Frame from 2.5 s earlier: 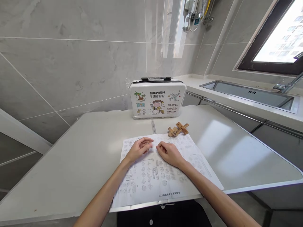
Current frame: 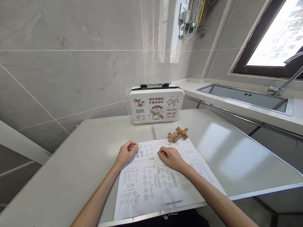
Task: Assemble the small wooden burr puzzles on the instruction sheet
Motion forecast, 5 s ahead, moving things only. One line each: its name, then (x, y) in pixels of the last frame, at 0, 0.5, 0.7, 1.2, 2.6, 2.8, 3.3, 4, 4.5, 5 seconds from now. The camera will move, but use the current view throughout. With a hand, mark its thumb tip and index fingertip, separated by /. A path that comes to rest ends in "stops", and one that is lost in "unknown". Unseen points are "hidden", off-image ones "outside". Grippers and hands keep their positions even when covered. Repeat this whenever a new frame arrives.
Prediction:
brown wooden cross puzzle: (182, 133) (182, 133) (182, 133) (181, 132) (154, 150) stops
left hand: (138, 145)/(138, 148) (138, 145)/(137, 149) (139, 145)/(138, 149) (139, 145)/(138, 149) (155, 168)/(155, 139) (156, 167)/(156, 143) (157, 163)/(153, 140) (156, 162)/(152, 142) stops
right hand: (160, 153)/(163, 157) (161, 147)/(164, 153) (174, 135)/(174, 142) (184, 130)/(182, 136) (160, 155)/(168, 160) (160, 154)/(168, 160) (157, 149)/(159, 155) (156, 152)/(160, 157) (156, 152)/(156, 152) (157, 152)/(155, 153)

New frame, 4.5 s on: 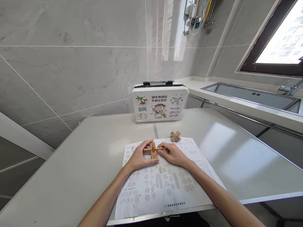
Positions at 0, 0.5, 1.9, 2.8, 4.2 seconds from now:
left hand: (158, 161)/(155, 141) (159, 162)/(156, 141) (136, 153)/(132, 137) (143, 149)/(145, 145) (148, 150)/(148, 156)

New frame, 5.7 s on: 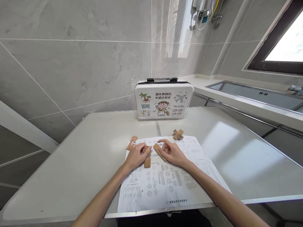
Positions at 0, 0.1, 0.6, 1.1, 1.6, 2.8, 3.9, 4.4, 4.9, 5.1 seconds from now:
brown wooden cross puzzle: (148, 160) (148, 160) (148, 161) (149, 158) (147, 152) (144, 148) hidden hidden hidden hidden
brown slotted wooden piece: (160, 152) (159, 152) (156, 152) (155, 158) (150, 151) (148, 148) hidden hidden hidden hidden
left hand: (151, 146)/(145, 154) (151, 146)/(147, 152) (150, 148)/(150, 150) (150, 147)/(151, 145) (151, 153)/(154, 147) (149, 151)/(149, 140) (148, 151)/(153, 149) (147, 150)/(152, 151) stops
right hand: (159, 150)/(157, 144) (159, 151)/(156, 146) (159, 155)/(155, 155) (159, 158)/(156, 156) (160, 156)/(155, 153) (161, 153)/(154, 146) (161, 147)/(159, 148) (179, 131)/(176, 135) (179, 134)/(179, 136) (175, 133)/(177, 138)

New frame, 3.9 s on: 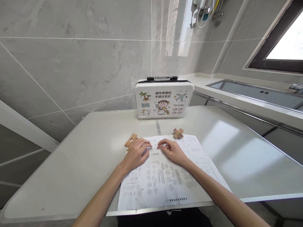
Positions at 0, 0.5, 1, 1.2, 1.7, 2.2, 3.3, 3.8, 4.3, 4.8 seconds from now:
small pale wooden burr puzzle: (178, 134) (178, 132) (179, 133) (176, 132) (157, 149) (153, 152) (153, 152) (154, 152) (154, 152) (156, 154)
left hand: (148, 150)/(153, 148) (147, 149)/(152, 150) (147, 149)/(152, 150) (148, 149)/(152, 150) (159, 162)/(157, 139) (159, 159)/(157, 147) (156, 152)/(150, 155) (156, 151)/(152, 155) (155, 151)/(153, 155) (157, 154)/(160, 151)
right hand: (161, 146)/(159, 147) (179, 130)/(176, 134) (179, 133)/(179, 135) (175, 132)/(177, 137) (162, 152)/(168, 162) (159, 152)/(161, 161) (157, 150)/(158, 151) (158, 149)/(160, 151) (155, 163)/(155, 142) (155, 165)/(151, 149)

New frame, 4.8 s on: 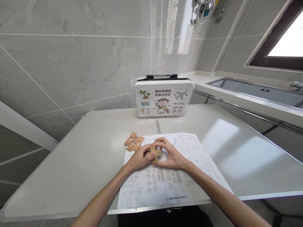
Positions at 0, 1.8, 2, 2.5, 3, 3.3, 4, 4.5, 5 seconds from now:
small pale wooden burr puzzle: (155, 153) (152, 151) (155, 153) (156, 152) (159, 144) (158, 144) (149, 138) (148, 137) (151, 139)
pale notched wooden piece: hidden hidden hidden hidden hidden hidden (160, 140) (157, 147) (157, 147)
left hand: (156, 153)/(160, 150) (153, 147)/(152, 154) (156, 152)/(153, 156) (156, 151)/(158, 151) (155, 148)/(157, 143) (153, 146)/(155, 145) (146, 137)/(148, 140) (145, 137)/(147, 140) (148, 139)/(150, 142)
right hand: (155, 164)/(151, 147) (154, 165)/(152, 141) (154, 166)/(150, 143) (154, 162)/(151, 146) (156, 153)/(157, 138) (156, 153)/(156, 138) (158, 146)/(159, 136) (155, 154)/(157, 143) (155, 154)/(157, 143)

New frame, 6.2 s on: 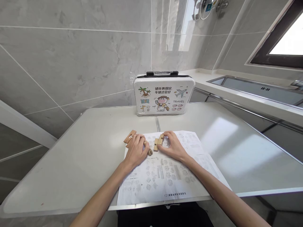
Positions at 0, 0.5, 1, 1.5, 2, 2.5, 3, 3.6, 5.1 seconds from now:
small pale wooden burr puzzle: (149, 151) (149, 149) (148, 149) (145, 148) (143, 147) (140, 145) stops
pale notched wooden piece: (156, 146) (156, 146) (152, 145) (148, 150) (146, 148) (143, 147) stops
pale notched wooden piece: (161, 140) (160, 144) (156, 145) (152, 149) (147, 148) stops
left hand: (148, 142)/(147, 146) (149, 142)/(149, 143) (148, 142)/(151, 139) (157, 153)/(156, 145) (151, 148)/(151, 144) (122, 128)/(125, 130) (122, 130)/(122, 131) (122, 131)/(122, 131) (123, 132)/(124, 133)
right hand: (159, 146)/(161, 138) (159, 151)/(159, 140) (156, 153)/(154, 138) (156, 150)/(152, 148) (157, 148)/(154, 146) (161, 145)/(156, 145) (163, 144)/(159, 146) stops

